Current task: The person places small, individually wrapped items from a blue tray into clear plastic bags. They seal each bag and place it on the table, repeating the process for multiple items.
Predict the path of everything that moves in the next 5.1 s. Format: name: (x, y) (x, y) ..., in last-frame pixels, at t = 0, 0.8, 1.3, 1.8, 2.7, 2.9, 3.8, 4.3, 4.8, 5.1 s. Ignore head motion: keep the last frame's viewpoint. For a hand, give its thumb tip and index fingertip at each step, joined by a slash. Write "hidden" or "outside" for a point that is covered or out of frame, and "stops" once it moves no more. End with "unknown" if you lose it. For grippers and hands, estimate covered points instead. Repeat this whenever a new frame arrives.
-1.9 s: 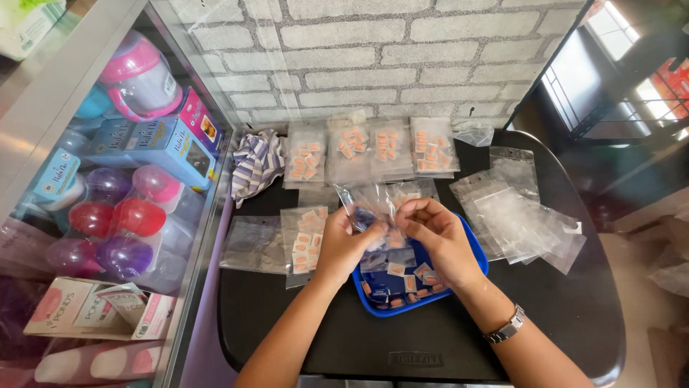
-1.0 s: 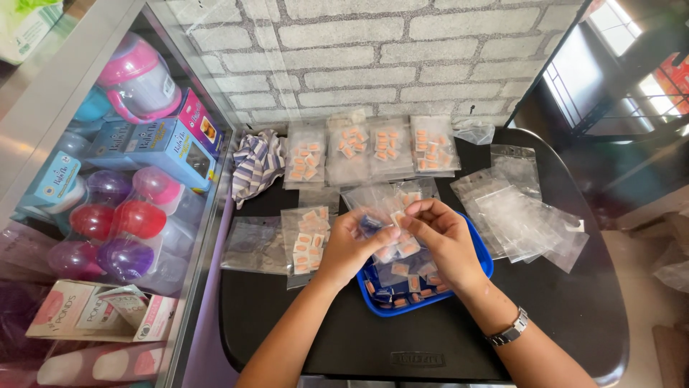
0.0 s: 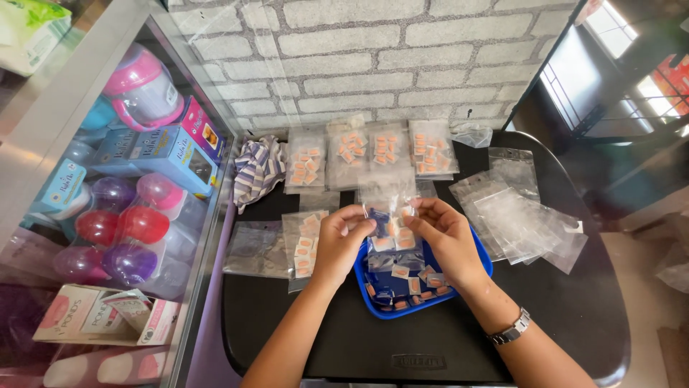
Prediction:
clear plastic bag of small orange-and-white packets: (391, 226) (389, 226) (390, 227) (390, 231) (390, 232) (390, 233) (392, 233) (399, 222) stops
left hand: (373, 223)/(372, 215) (384, 226)/(380, 221) (385, 228)/(380, 211) (385, 228)/(384, 224) (388, 226)/(389, 224) (387, 227)/(388, 228) (393, 231)/(389, 229) (394, 236)/(382, 203) (385, 238)/(380, 207) (383, 235)/(375, 203)
right hand: (410, 219)/(407, 207) (401, 230)/(401, 222) (405, 224)/(401, 219) (409, 219)/(397, 222) (409, 221)/(395, 218) (405, 224)/(394, 216) (405, 224)/(395, 220) (410, 220)/(407, 206) (401, 236)/(405, 212) (404, 228)/(400, 212)

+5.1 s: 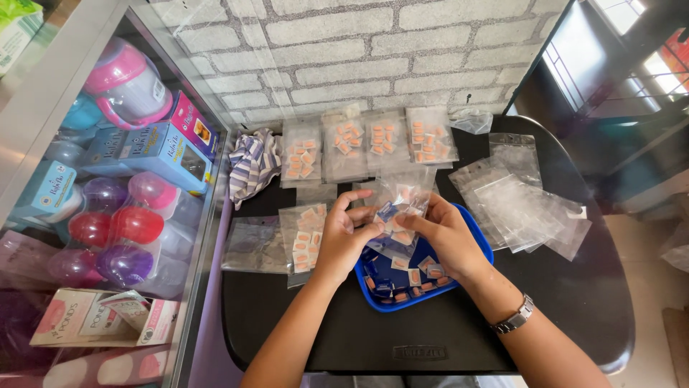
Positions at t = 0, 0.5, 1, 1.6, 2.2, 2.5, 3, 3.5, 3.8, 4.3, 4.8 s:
left hand: (381, 225)/(373, 193) (382, 221)/(371, 199) (386, 226)/(380, 210) (378, 217)/(372, 208) (383, 220)/(375, 210) (376, 216)/(374, 211) (379, 220)/(374, 215) (379, 223)/(370, 219) (375, 217)/(373, 217) (385, 221)/(386, 213) (378, 216)/(369, 210)
right hand: (402, 218)/(398, 202) (398, 224)/(398, 211) (397, 227)/(399, 220) (409, 212)/(399, 216) (406, 213)/(408, 201) (410, 210)/(412, 193) (402, 218)/(420, 190) (404, 214)/(423, 192) (401, 217)/(414, 200) (400, 221)/(409, 208) (413, 212)/(418, 205)

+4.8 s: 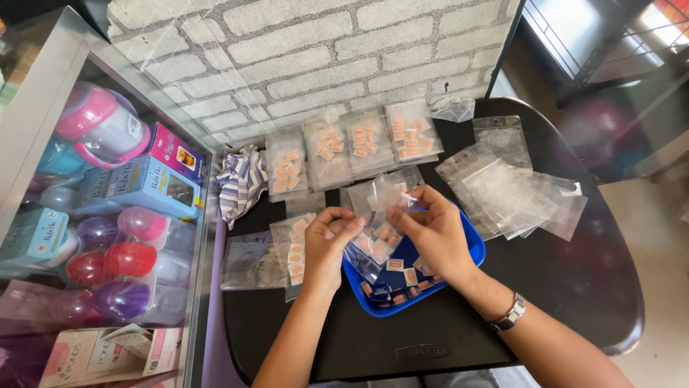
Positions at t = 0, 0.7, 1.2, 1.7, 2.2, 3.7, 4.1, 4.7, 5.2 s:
clear plastic bag of small orange-and-white packets: (379, 228) (381, 230) (377, 224) (383, 220) (378, 221) (369, 222) (365, 224) (359, 236) (359, 236)
left hand: (361, 222)/(352, 217) (365, 228)/(370, 218) (358, 221)/(368, 213) (362, 222)/(374, 218) (358, 216)/(364, 213) (349, 227)/(347, 220) (347, 232)/(348, 219) (345, 227)/(349, 219) (345, 225)/(350, 219)
right hand: (393, 215)/(398, 206) (391, 211)/(393, 212) (384, 215)/(398, 188) (413, 191)/(423, 181) (406, 204)/(391, 207) (405, 216)/(391, 209) (404, 226)/(384, 215) (404, 242)/(363, 234) (399, 237)/(357, 225)

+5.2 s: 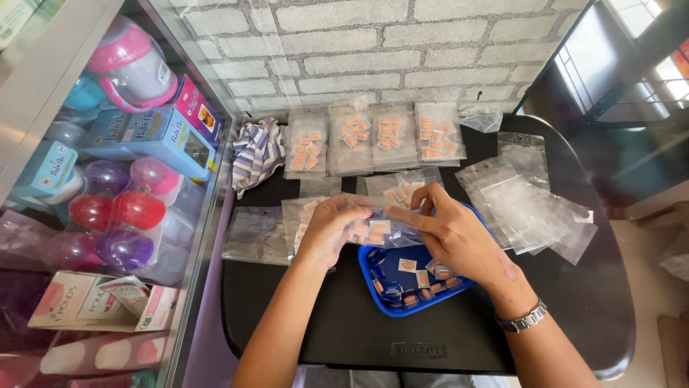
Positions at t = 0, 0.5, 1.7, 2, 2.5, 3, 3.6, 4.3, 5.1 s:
clear plastic bag of small orange-and-white packets: (379, 223) (379, 224) (393, 193) (394, 195) (400, 201) (400, 208) (393, 218) (392, 204) (397, 202)
left hand: (365, 210)/(369, 206) (370, 210)/(373, 206) (359, 213)/(371, 184) (378, 216)/(383, 184) (384, 220)/(379, 194) (399, 225)/(389, 207) (397, 217)/(393, 209) (391, 220)/(385, 201) (393, 223)/(384, 201)
right hand: (423, 230)/(385, 210) (423, 227)/(393, 216) (454, 188)/(457, 145) (424, 205)/(451, 150) (423, 210)/(438, 161) (414, 211)/(419, 182) (411, 213)/(413, 193) (415, 213)/(414, 190) (412, 222)/(416, 192)

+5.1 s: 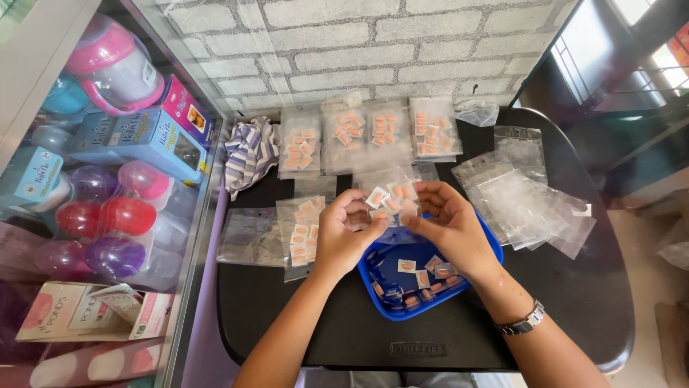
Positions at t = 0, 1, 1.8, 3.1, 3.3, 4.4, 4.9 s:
clear plastic bag of small orange-and-white packets: (391, 199) (389, 206) (397, 209) (391, 209) (390, 211) (398, 209) (395, 213)
left hand: (387, 221)/(378, 199) (377, 212)/(370, 203) (372, 211)/(375, 196) (375, 214)/(369, 202) (379, 215)/(374, 205) (381, 225)/(376, 195) (373, 214)/(370, 199)
right hand: (406, 219)/(409, 189) (396, 231)/(397, 198) (423, 203)/(435, 172) (400, 219)/(403, 194) (401, 224)/(400, 201) (402, 220)/(415, 191) (402, 234)/(406, 192)

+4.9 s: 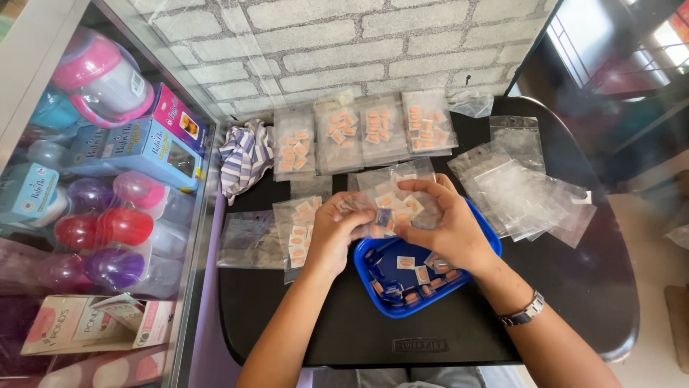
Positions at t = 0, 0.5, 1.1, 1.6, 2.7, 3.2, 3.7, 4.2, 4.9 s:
clear plastic bag of small orange-and-white packets: (390, 210) (391, 207) (394, 213) (393, 213) (394, 218) (392, 216) (395, 213) (391, 202) (377, 193)
left hand: (369, 211)/(366, 197) (378, 213)/(368, 200) (380, 214)/(377, 210) (382, 217)/(371, 198) (381, 219)/(365, 200) (373, 209)/(368, 198) (368, 204)/(368, 208) (368, 208)/(353, 191) (352, 200)/(346, 192)
right hand: (397, 231)/(399, 188) (398, 224)/(403, 191) (403, 217)/(407, 197) (400, 218)/(407, 200) (400, 226)/(402, 206) (402, 222)/(411, 214) (401, 220)/(417, 212) (418, 209)/(417, 180) (439, 182)/(431, 178)

